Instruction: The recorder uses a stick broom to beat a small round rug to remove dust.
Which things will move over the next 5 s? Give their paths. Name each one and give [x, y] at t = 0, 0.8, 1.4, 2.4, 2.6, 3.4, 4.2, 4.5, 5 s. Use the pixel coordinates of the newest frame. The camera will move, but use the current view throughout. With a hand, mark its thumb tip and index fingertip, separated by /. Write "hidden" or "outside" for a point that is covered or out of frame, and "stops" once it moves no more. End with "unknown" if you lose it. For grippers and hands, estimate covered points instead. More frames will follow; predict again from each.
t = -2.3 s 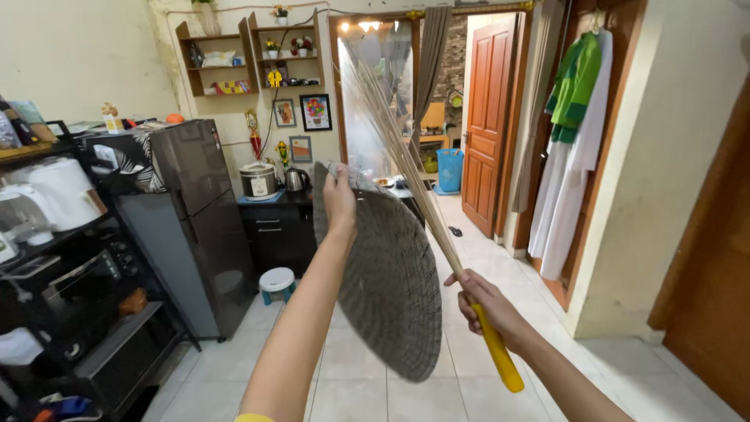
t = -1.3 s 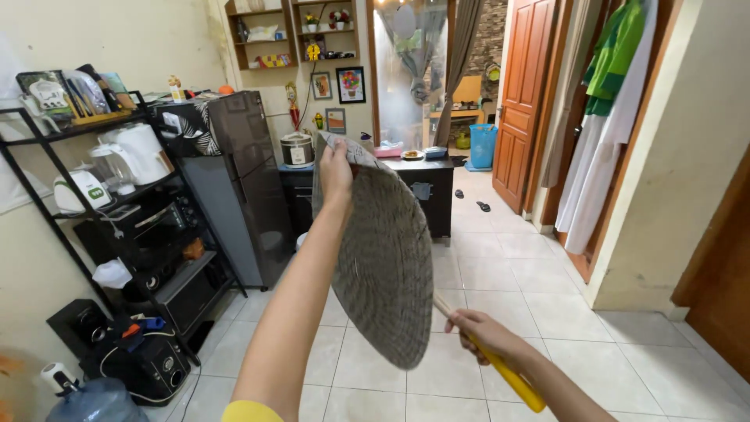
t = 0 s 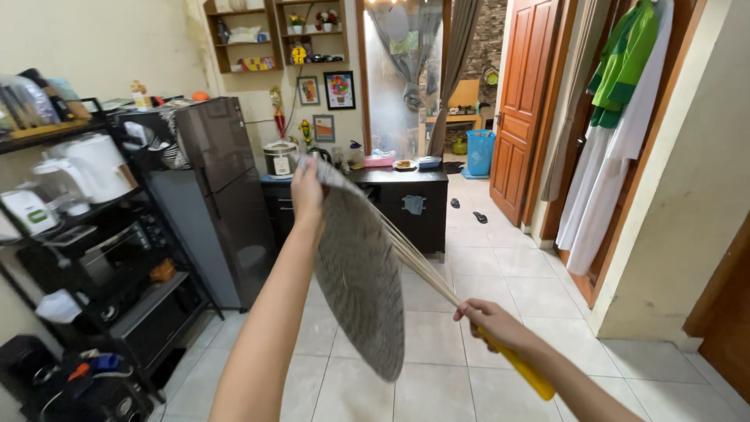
gray braided oval rug: [357, 272] [451, 230] [494, 185] [487, 158] [488, 154] [472, 145] [441, 128] [423, 123] [411, 125]
stick broom with yellow handle: [441, 287] [524, 242] [531, 199] [529, 170] [522, 162] [504, 146] [464, 127] [442, 122] [421, 124]
left hand: [310, 161]/[317, 160] [440, 184]/[444, 187] [473, 155]/[478, 160] [474, 141]/[477, 146] [473, 139]/[477, 144] [462, 136]/[463, 139] [431, 120]/[431, 121] [415, 119]/[414, 120] [403, 122]/[402, 125]
right hand: [462, 303]/[459, 323] [541, 264]/[530, 275] [539, 210]/[531, 219] [534, 175]/[527, 181] [527, 165]/[520, 171] [512, 148]/[508, 153] [470, 127]/[468, 132] [449, 123]/[448, 127] [428, 123]/[428, 127]

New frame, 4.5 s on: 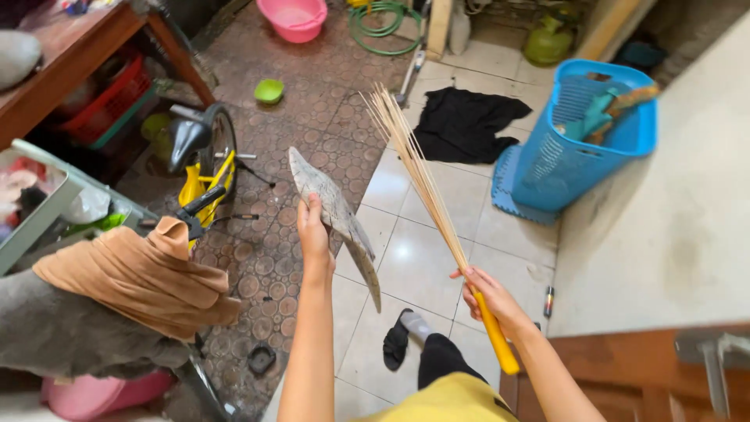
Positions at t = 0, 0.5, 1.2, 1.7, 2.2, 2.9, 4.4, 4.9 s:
gray braided oval rug: [340, 223] [340, 157] [329, 133] [311, 108] [290, 94] [308, 40] [278, 68] [272, 65]
stick broom with yellow handle: [448, 232] [403, 146] [381, 107] [373, 102] [346, 85] [356, 32] [302, 43] [299, 15]
left hand: [310, 192]/[319, 183] [306, 139]/[311, 134] [299, 119]/[302, 117] [280, 93]/[284, 89] [263, 57]/[271, 54] [287, 6]/[295, 7] [272, 101]/[274, 106] [272, 97]/[279, 100]
right hand: [467, 268]/[452, 279] [426, 166]/[418, 181] [401, 128]/[395, 144] [389, 118]/[381, 133] [356, 105]/[348, 118] [363, 54]/[356, 66] [326, 34]/[332, 39] [320, 15]/[326, 18]

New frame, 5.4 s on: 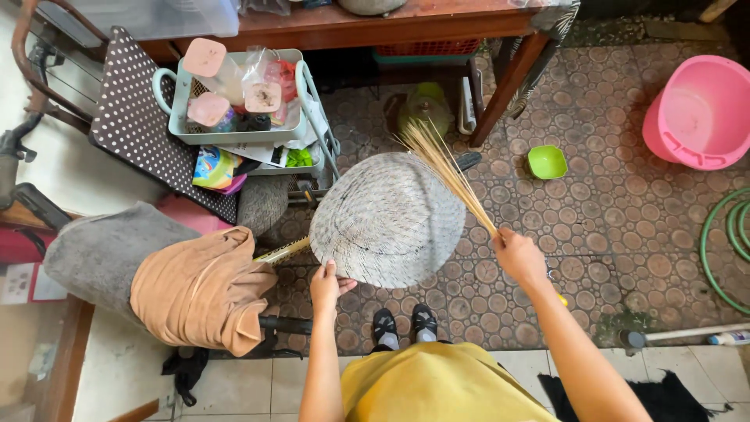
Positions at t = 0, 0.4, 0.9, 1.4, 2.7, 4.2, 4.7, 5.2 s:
gray braided oval rug: [388, 220] [389, 221] [373, 211] [372, 202] [378, 207] [373, 201] [371, 207] [362, 200]
stick broom with yellow handle: [480, 217] [453, 234] [416, 241] [404, 239] [393, 245] [472, 218] [436, 230] [408, 192]
left hand: [331, 261]/[342, 265] [328, 254]/[339, 258] [317, 245]/[328, 250] [320, 243]/[329, 247] [322, 242]/[328, 251] [316, 235]/[326, 239] [318, 241]/[325, 246] [317, 224]/[325, 232]
right hand: [494, 237]/[498, 234] [478, 263]/[478, 259] [444, 270]/[448, 265] [433, 272]/[437, 270] [426, 275]/[428, 267] [486, 245]/[492, 240] [461, 260]/[464, 254] [430, 242]/[430, 237]

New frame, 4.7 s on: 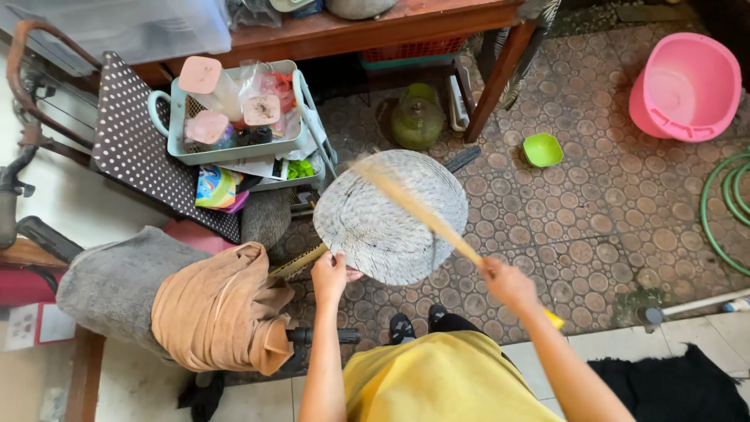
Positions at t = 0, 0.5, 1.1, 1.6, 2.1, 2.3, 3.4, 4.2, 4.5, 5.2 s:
gray braided oval rug: [390, 218] [382, 211] [411, 184] [451, 172] [426, 217] [422, 219] [355, 223] [399, 162] [404, 164] [361, 210]
stick broom with yellow handle: [455, 240] [427, 202] [403, 129] [362, 68] [376, 61] [449, 74] [407, 241] [453, 247] [491, 228] [475, 199]
left hand: [340, 250]/[346, 256] [339, 233]/[347, 242] [390, 176]/[395, 180] [378, 159]/[358, 120] [393, 140]/[377, 137] [385, 135]/[369, 142] [312, 124]/[318, 140] [362, 81]/[368, 92] [375, 71]/[379, 85] [310, 253]/[314, 251]
right hand: [480, 270]/[483, 264] [450, 250]/[449, 246] [454, 210]/[464, 201] [458, 137]/[463, 117] [463, 129]/[465, 108] [489, 134]/[489, 123] [452, 294]/[449, 310] [474, 278]/[474, 292] [504, 255]/[503, 270] [492, 231]/[486, 238]

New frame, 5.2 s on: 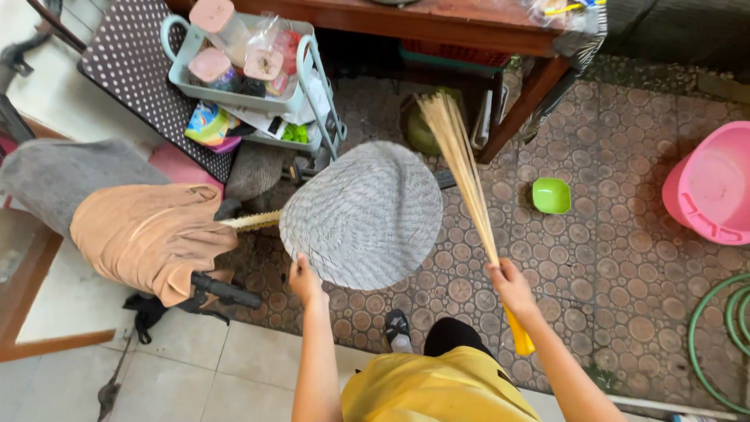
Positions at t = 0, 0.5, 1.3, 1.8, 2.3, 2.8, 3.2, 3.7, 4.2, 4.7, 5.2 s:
gray braided oval rug: [362, 216] [369, 220] [363, 237] [386, 233] [410, 235] [414, 234] [410, 227] [415, 228] [420, 232] stops
stick broom with yellow handle: [483, 229] [436, 226] [490, 248] [376, 234] [355, 237] [481, 279] [421, 270] [459, 266] [508, 272] [495, 279] [445, 273]
left hand: [300, 252]/[304, 250] [298, 264]/[303, 262] [282, 258]/[289, 254] [315, 242]/[321, 236] [380, 263]/[387, 269] [375, 277]/[379, 281] [374, 273]/[379, 276] [379, 279]/[383, 283] [382, 278]/[386, 284] [378, 284]/[382, 286] [372, 281]/[376, 283]
right hand: [495, 266]/[487, 271] [463, 259]/[467, 256] [497, 267]/[504, 267] [405, 296]/[419, 276] [402, 283]/[408, 274] [499, 312]/[506, 308] [450, 300]/[457, 299] [478, 309]/[485, 308] [517, 306]/[521, 309] [508, 313]/[514, 314] [470, 300]/[477, 301]

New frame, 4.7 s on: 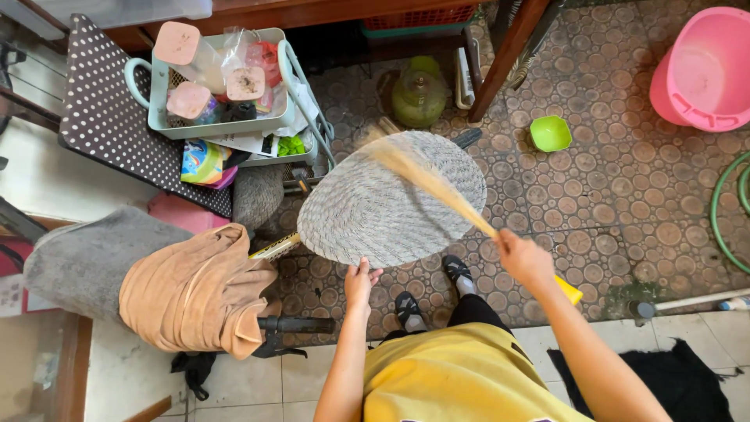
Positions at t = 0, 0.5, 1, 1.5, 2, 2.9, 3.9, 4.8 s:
gray braided oval rug: [391, 199] [389, 199] [379, 198] [376, 195] [375, 195] [372, 197] [370, 193] [357, 191]
stick broom with yellow handle: [471, 216] [423, 226] [394, 245] [410, 222] [460, 189] [391, 246] [477, 200] [404, 215]
left hand: [364, 259]/[369, 259] [358, 257]/[362, 258] [357, 258]/[361, 261] [355, 258]/[360, 260] [353, 258]/[358, 259] [353, 258]/[357, 258] [351, 252]/[356, 254] [347, 251]/[352, 252]
right hand: [492, 244]/[498, 242] [454, 243]/[461, 242] [426, 253]/[433, 249] [435, 241]/[442, 238] [479, 214]/[486, 212] [429, 259]/[437, 258] [495, 220]/[501, 219] [443, 233]/[449, 233]

